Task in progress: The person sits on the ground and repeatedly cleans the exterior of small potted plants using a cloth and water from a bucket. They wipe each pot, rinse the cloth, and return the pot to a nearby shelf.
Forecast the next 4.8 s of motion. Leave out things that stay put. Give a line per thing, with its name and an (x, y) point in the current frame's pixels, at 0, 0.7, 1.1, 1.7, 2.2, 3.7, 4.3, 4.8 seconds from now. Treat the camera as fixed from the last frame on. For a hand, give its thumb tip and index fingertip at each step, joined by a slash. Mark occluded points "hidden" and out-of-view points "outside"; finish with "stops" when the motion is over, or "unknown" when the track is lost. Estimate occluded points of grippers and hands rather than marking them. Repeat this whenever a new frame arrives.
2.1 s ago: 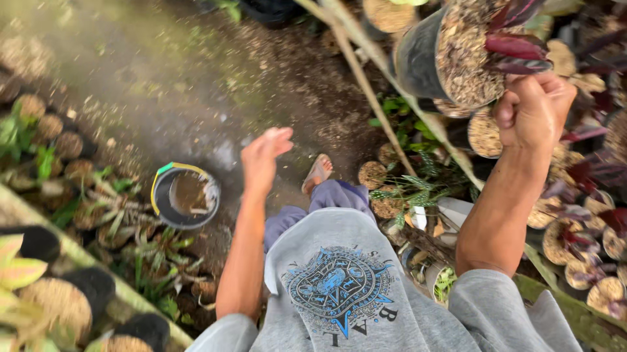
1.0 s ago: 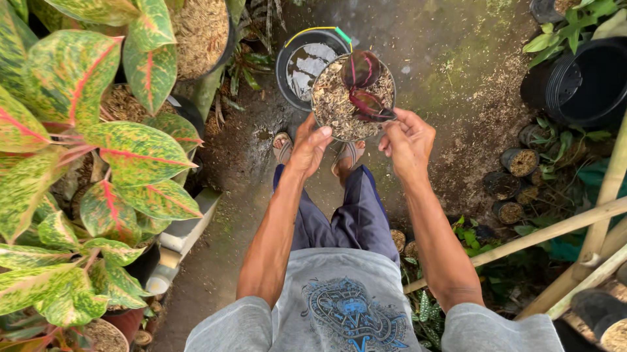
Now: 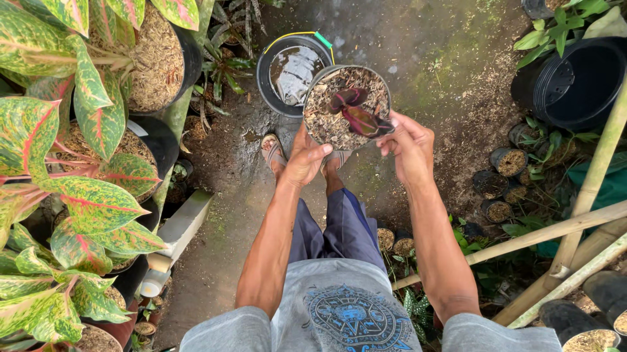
small black pot with dark red-leaved plant: (347, 108) (279, 73) (251, 54) (262, 66) (256, 73) (259, 71) stops
grey cloth: hidden hidden hidden hidden (290, 110) (280, 63) (298, 80) (325, 92)
left hand: (329, 150)/(320, 107) (271, 108)/(275, 95) (242, 84)/(251, 70) (253, 88)/(262, 77) (248, 95)/(258, 79) (256, 95)/(268, 82) (262, 101)/(275, 87) (255, 97)/(269, 82)
right hand: (393, 123)/(386, 111) (327, 92)/(324, 86) (291, 110)/(287, 106) (297, 116)/(296, 109) (292, 117)/(296, 107) (289, 68)/(286, 49) (299, 56)/(297, 62) (306, 95)/(308, 86)

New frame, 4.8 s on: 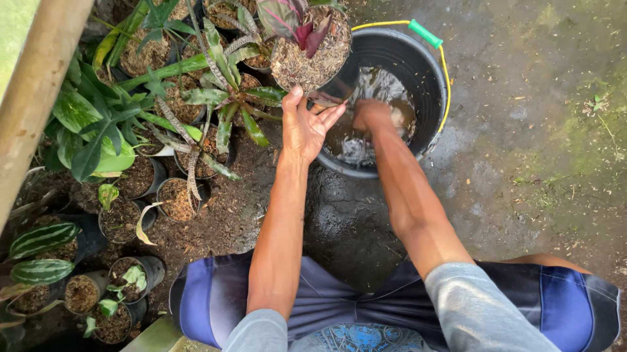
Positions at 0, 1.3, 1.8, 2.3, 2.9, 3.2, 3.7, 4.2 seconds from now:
small black pot with dark red-leaved plant: (312, 53) (337, 63) (332, 60) (350, 73) (330, 54) (343, 65) (339, 66) (346, 64)
grey cloth: (390, 117) (377, 79) (368, 78) (362, 84) (356, 92) (380, 93) (381, 74) (379, 91)
left hand: (297, 91)/(317, 81) (314, 98)/(334, 94) (320, 94)/(335, 87) (313, 95)/(325, 92) (311, 90)/(317, 84) (312, 100)/(331, 88) (305, 92)/(332, 89) (316, 97)/(329, 89)
right hand: (360, 123)/(362, 112) (403, 42)/(384, 37) (366, 90)/(372, 57) (417, 8)/(357, 28) (368, 108)/(371, 71) (425, 32)/(363, 20) (409, 33)/(360, 26) (399, 101)/(394, 66)

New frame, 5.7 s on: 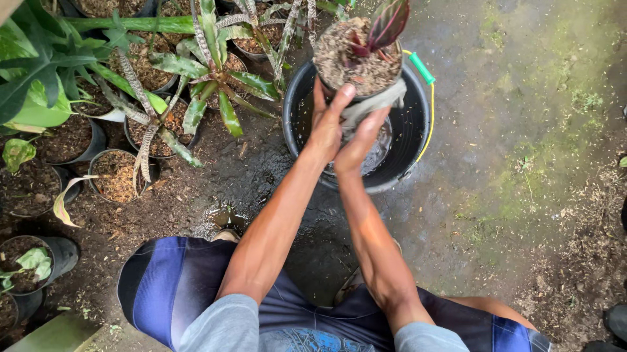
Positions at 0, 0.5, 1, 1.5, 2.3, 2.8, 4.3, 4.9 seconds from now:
small black pot with dark red-leaved plant: (358, 62) (360, 73) (337, 64) (348, 67) (381, 85) (356, 60) (363, 57) (378, 99)
grey cloth: (372, 104) (365, 130) (369, 121) (375, 110) (378, 134) (393, 99) (407, 76) (395, 147)
left hand: (349, 94)/(323, 71) (341, 99)/(326, 77) (320, 92)/(311, 79) (337, 99)/(319, 80) (358, 106)/(341, 80) (345, 90)/(348, 78) (341, 89)/(346, 90) (341, 116)/(351, 102)
right hand: (376, 121)/(389, 92) (403, 70)/(373, 67) (342, 137)/(345, 135) (383, 115)/(379, 97) (460, 74)/(414, 57) (369, 119)/(379, 95) (405, 97)/(396, 79) (456, 55)/(389, 60)

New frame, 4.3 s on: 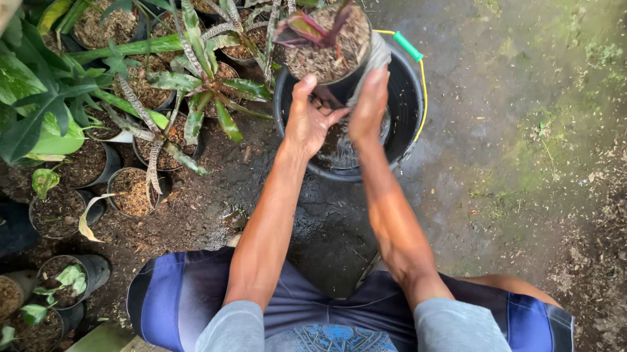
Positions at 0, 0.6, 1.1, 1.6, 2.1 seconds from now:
small black pot with dark red-leaved plant: (327, 49) (349, 86) (359, 74) (354, 67) (320, 45)
grey cloth: (375, 59) (375, 129) (365, 123) (355, 117) (362, 85)
left hand: (311, 84)/(320, 84) (314, 109)/(327, 94) (318, 96)/(324, 77) (333, 105)/(310, 77) (308, 80)/(328, 74)
right hand: (375, 79)/(367, 64) (413, 27)/(354, 46) (438, 63)/(387, 42) (424, 78)/(389, 50) (330, 102)/(351, 75)

